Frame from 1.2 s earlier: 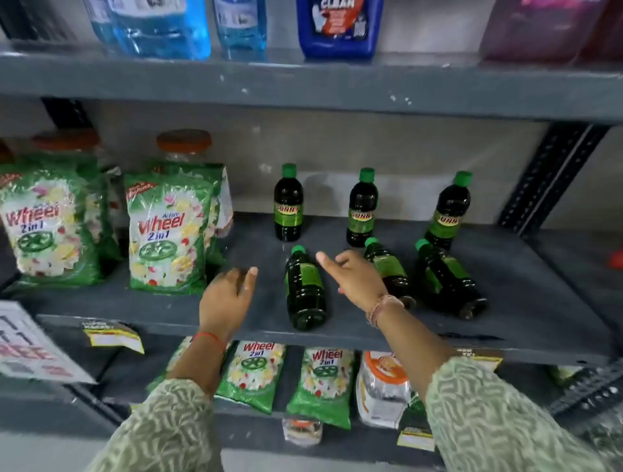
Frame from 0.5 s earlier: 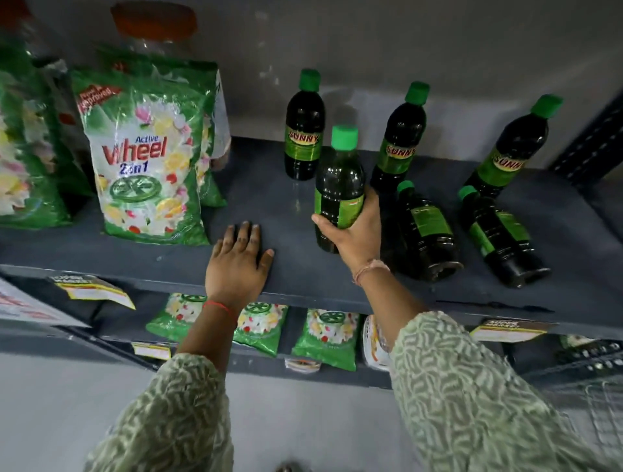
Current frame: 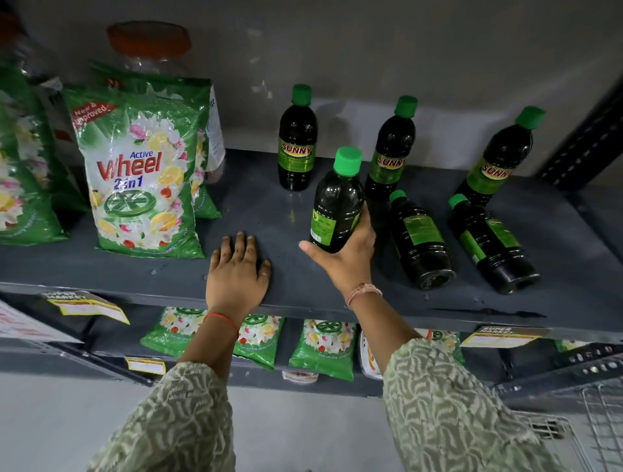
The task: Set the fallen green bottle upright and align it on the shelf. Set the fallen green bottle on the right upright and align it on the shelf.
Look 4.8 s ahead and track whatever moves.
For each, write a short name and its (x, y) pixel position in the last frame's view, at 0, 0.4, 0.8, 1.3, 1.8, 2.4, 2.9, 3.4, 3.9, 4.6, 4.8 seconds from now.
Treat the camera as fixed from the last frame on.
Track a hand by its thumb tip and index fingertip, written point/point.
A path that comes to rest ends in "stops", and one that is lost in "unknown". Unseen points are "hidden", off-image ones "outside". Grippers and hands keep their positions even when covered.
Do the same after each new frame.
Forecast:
dark Sunny bottle with green cap: (337, 204) (336, 205) (336, 207) (334, 222) (336, 249) stops
dark Sunny bottle with green cap: (420, 239) (420, 239) (420, 239) (420, 239) (420, 239) (414, 210) (410, 213) (407, 210) (397, 210) (403, 234) (406, 248)
left hand: (265, 258)/(249, 233) (265, 259)/(249, 233) (264, 258)/(249, 234) (265, 261)/(256, 232) (277, 266)/(268, 242) (284, 265)/(275, 241) stops
right hand: (301, 244)/(351, 204) (303, 250)/(353, 208) (334, 250)/(341, 219) (317, 274)/(339, 244) (316, 302)/(363, 246) (385, 226)/(424, 224) (370, 244)/(443, 214) (376, 252)/(417, 219) (384, 262)/(406, 234) (382, 282)/(402, 253) (385, 297)/(406, 264)

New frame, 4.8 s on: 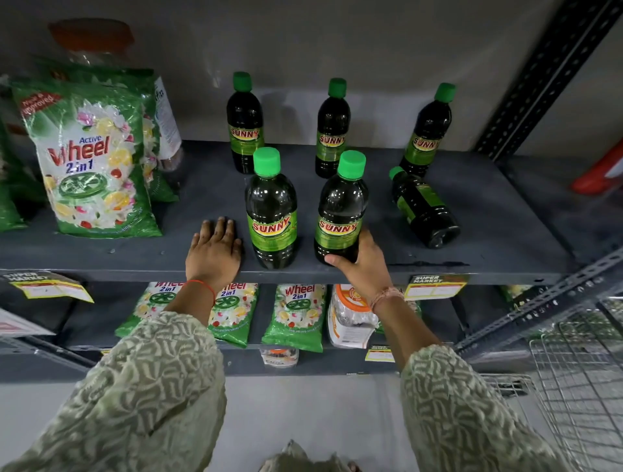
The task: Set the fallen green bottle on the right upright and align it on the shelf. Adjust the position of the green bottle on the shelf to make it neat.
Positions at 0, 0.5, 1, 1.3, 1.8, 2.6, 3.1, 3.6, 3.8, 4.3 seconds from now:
dark Sunny bottle with green cap: (422, 206) (416, 197) (406, 175) (399, 182) (396, 179) (391, 181) (402, 210) (403, 211) (403, 210) (454, 214)
left hand: (237, 239)/(229, 218) (240, 239)/(232, 218) (238, 240)/(232, 219) (238, 239)/(232, 218) (237, 238)/(231, 216) (239, 239)/(232, 217) (239, 239)/(232, 218) (227, 248)/(218, 244) (336, 282)/(309, 257) (356, 256)/(330, 236)
right hand: (326, 256)/(344, 227) (387, 201)/(437, 181) (370, 198)/(423, 187) (376, 214)/(407, 193) (384, 216)/(408, 191) (363, 224)/(401, 209) (372, 251)/(405, 237) (370, 256)/(427, 228) (370, 257)/(414, 225) (424, 256)/(453, 235)

